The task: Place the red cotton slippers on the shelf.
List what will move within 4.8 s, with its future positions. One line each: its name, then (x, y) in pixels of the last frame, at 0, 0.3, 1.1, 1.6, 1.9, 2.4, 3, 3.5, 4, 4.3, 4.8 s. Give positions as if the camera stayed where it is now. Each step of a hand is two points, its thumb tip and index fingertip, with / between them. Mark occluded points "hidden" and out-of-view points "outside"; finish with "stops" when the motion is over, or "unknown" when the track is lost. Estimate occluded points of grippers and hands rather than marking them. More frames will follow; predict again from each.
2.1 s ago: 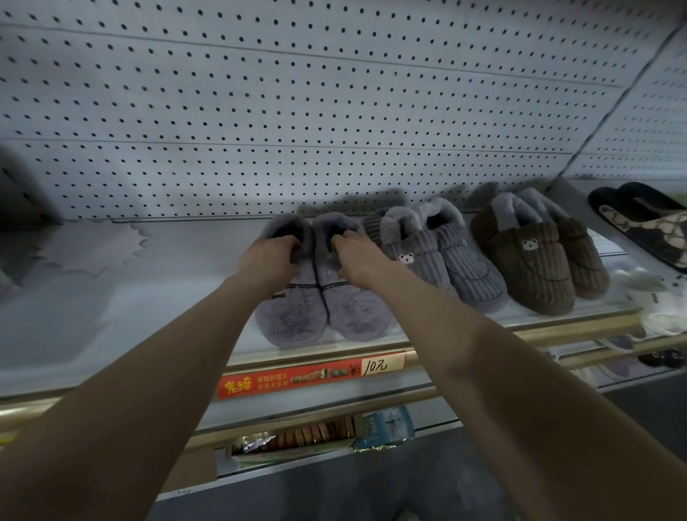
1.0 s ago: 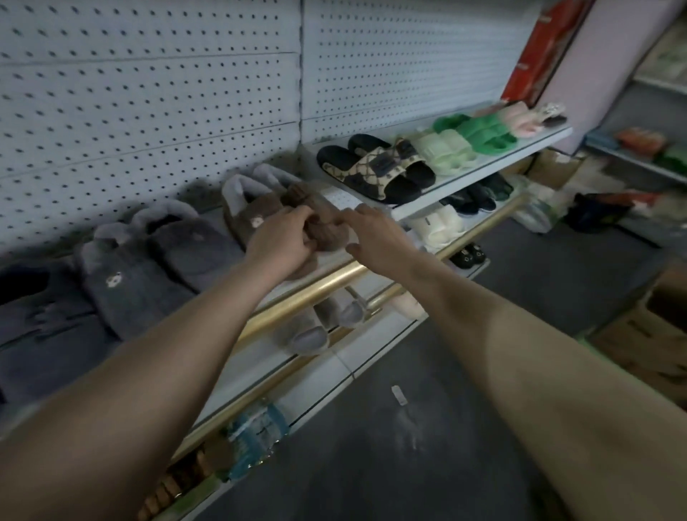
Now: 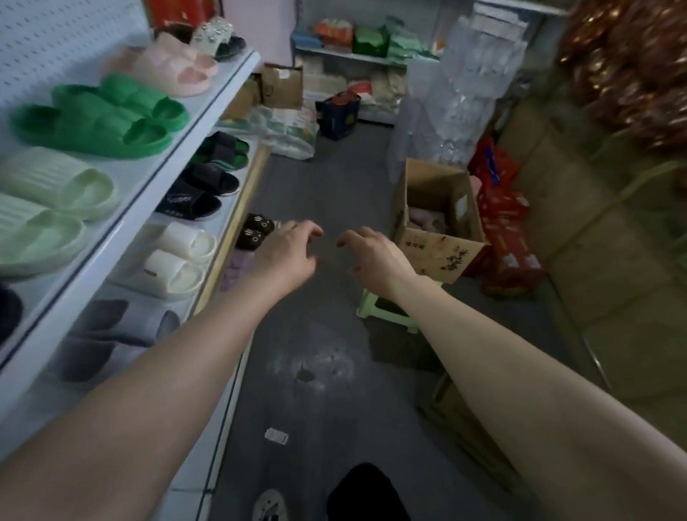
red fur-lined cotton slipper: hidden hidden (422, 248) (422, 248) (424, 245) (417, 233) (416, 189) (372, 190) (342, 249) (319, 304) (276, 364)
red fur-lined cotton slipper: hidden hidden (441, 254) (441, 254) (443, 249) (442, 225) (443, 183) (395, 177) (360, 224) (327, 273) (281, 328)
left hand: (319, 258)/(320, 234) (375, 219)/(376, 203) (433, 190)/(436, 182) (437, 218)/(440, 212) (435, 236)/(437, 231) (430, 217)/(427, 216) (430, 175)/(422, 171) (384, 179)/(383, 178) (348, 236)/(347, 243) (319, 293)/(323, 303) (272, 350)/(274, 360)
right hand: (351, 262)/(340, 239) (397, 232)/(393, 209) (463, 202)/(462, 194) (451, 229)/(451, 225) (444, 242)/(440, 236) (447, 214)/(439, 209) (437, 166)/(429, 164) (394, 164)/(384, 160) (350, 215)/(341, 212) (318, 269)/(307, 264) (269, 325)/(257, 328)

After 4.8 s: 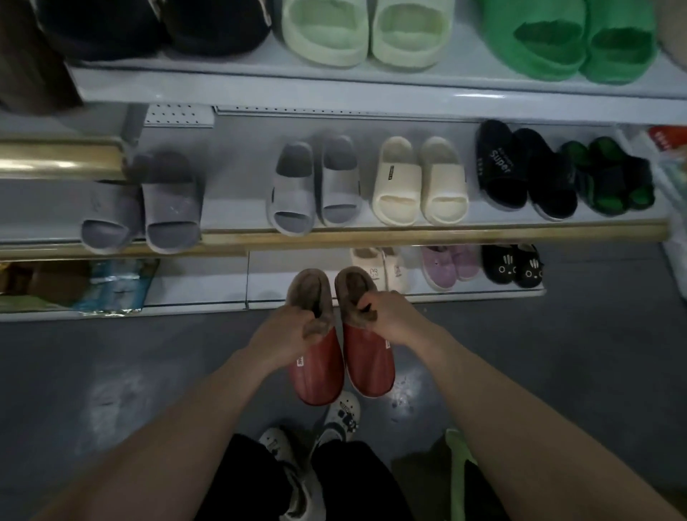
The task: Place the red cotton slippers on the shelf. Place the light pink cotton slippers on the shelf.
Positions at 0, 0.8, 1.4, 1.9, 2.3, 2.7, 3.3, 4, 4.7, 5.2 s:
red fur-lined cotton slipper: (313, 338) (294, 289) (298, 274) (298, 276) (300, 269) (300, 269) (300, 269) hidden hidden hidden
red fur-lined cotton slipper: (365, 334) (325, 286) (324, 271) (320, 273) (325, 267) (325, 267) (325, 267) hidden hidden hidden
left hand: (323, 330)/(316, 335) (298, 282)/(292, 289) (303, 267)/(295, 269) (300, 269)/(300, 264) (316, 293)/(317, 281) (359, 289)/(366, 271) (486, 359)/(505, 332) outside outside outside
right hand: (361, 317)/(357, 304) (323, 280)/(320, 275) (321, 264)/(322, 261) (326, 270)/(320, 264) (350, 297)/(342, 281) (401, 309)/(389, 284) (534, 395)/(532, 352) outside outside outside

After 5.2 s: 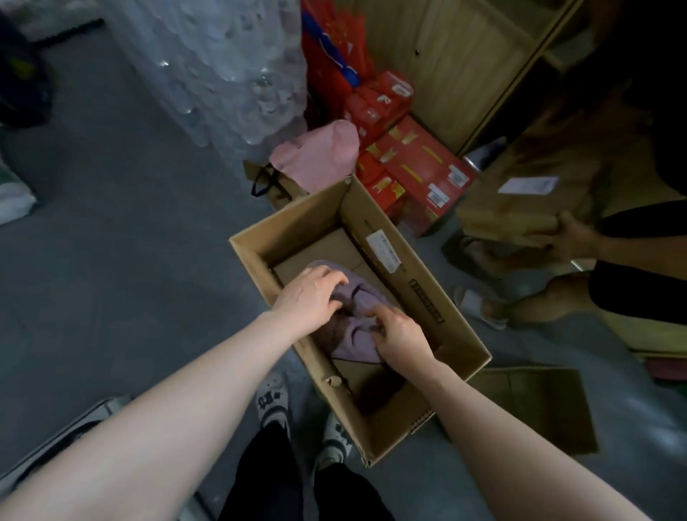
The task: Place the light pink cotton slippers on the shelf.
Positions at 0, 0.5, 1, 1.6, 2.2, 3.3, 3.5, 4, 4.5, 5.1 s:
light pink ribbed cotton slipper: (352, 290) (344, 283) (345, 285) (346, 267) (293, 297) outside outside outside outside outside
light pink ribbed cotton slipper: (356, 338) (344, 335) (347, 337) (358, 323) (373, 333) outside outside outside outside outside
left hand: (343, 298)/(346, 276) (345, 286)/(357, 280) (351, 284)/(351, 281) (358, 268)/(362, 265) (309, 294)/(296, 291) outside outside outside outside outside
right hand: (373, 330)/(366, 311) (359, 323)/(364, 315) (346, 325)/(351, 317) (383, 303)/(374, 293) (375, 306)/(360, 291) outside outside outside outside outside

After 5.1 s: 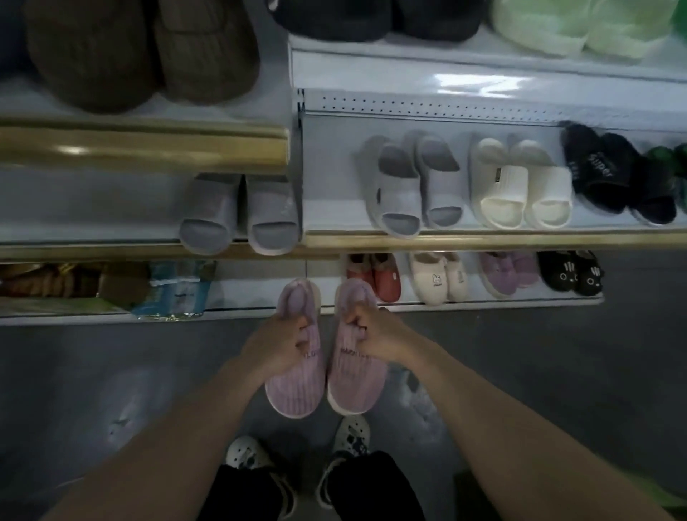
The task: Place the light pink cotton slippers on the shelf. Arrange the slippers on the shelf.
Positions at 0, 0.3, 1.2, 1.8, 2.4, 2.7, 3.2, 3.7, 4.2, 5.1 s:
light pink ribbed cotton slipper: (296, 349) (280, 326) (286, 282) (290, 279) (290, 279) (290, 279) (290, 279) (290, 279) hidden hidden
light pink ribbed cotton slipper: (357, 347) (327, 315) (314, 268) (320, 270) (320, 270) (320, 270) (320, 270) (320, 270) hidden hidden
left hand: (310, 338)/(309, 330) (292, 313)/(290, 309) (294, 272)/(289, 268) (309, 275)/(309, 266) (352, 294)/(354, 277) (413, 278)/(407, 267) (638, 266)/(644, 217) outside outside outside
right hand: (361, 341)/(347, 316) (326, 313)/(313, 297) (312, 267)/(308, 262) (333, 278)/(323, 265) (384, 290)/(369, 267) (448, 277)/(433, 247) outside outside outside outside

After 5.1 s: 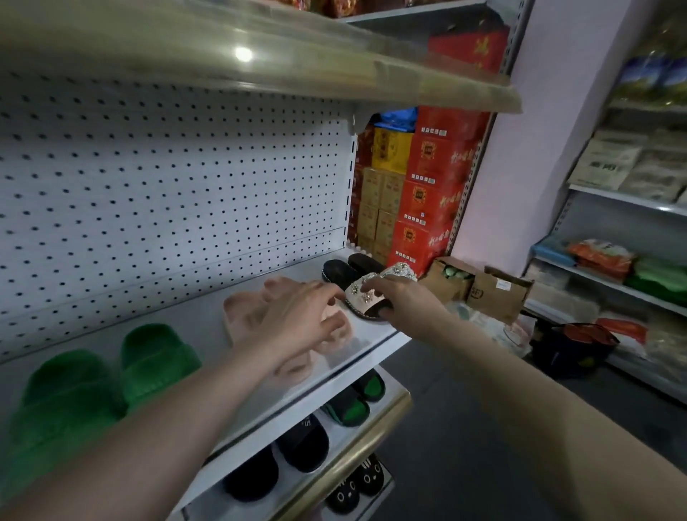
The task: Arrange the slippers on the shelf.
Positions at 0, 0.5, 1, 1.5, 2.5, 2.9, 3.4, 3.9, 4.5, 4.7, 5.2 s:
black sandal with beaded white strap: (357, 290) (373, 288) (368, 291) (366, 294) (360, 290) stops
left hand: (348, 320)/(345, 294) (382, 304)/(368, 263) (379, 309)/(365, 270) (376, 311)/(364, 273) (372, 309)/(357, 275) (372, 310)/(357, 275) (371, 308)/(357, 266) (318, 309)/(302, 271) (300, 345)/(267, 302) (300, 343)/(267, 298) (300, 338)/(267, 297)
right hand: (387, 308)/(364, 287) (418, 285)/(394, 254) (407, 294)/(385, 263) (399, 292)/(384, 263) (402, 292)/(394, 260) (406, 288)/(394, 260) (404, 275)/(380, 253) (346, 288)/(319, 265) (326, 324)/(291, 284) (323, 324)/(290, 283) (319, 321)/(289, 281)

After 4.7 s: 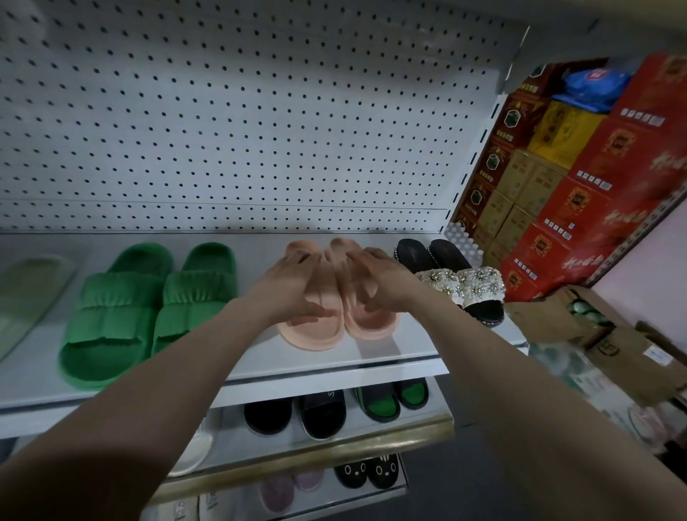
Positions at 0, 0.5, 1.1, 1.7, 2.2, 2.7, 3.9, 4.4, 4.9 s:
bright green rubber slide: (115, 315) (115, 315) (115, 315) (115, 315) (115, 315) (115, 315) (116, 317) (129, 308) (136, 298)
bright green rubber slide: (196, 299) (196, 299) (196, 299) (196, 299) (196, 299) (196, 299) (200, 309) (218, 302) (219, 290)
left hand: (333, 317)/(321, 257) (335, 312)/(321, 256) (333, 317)/(321, 258) (335, 317)/(321, 259) (340, 316)/(326, 254) (333, 315)/(319, 250) (135, 346)/(122, 262) (139, 334)/(135, 255) (143, 322)/(142, 248)
right hand: (368, 307)/(351, 251) (366, 303)/(351, 248) (367, 308)/(352, 253) (368, 308)/(352, 253) (373, 307)/(356, 254) (357, 317)/(349, 250) (175, 344)/(190, 263) (204, 330)/(207, 259) (211, 312)/(206, 249)

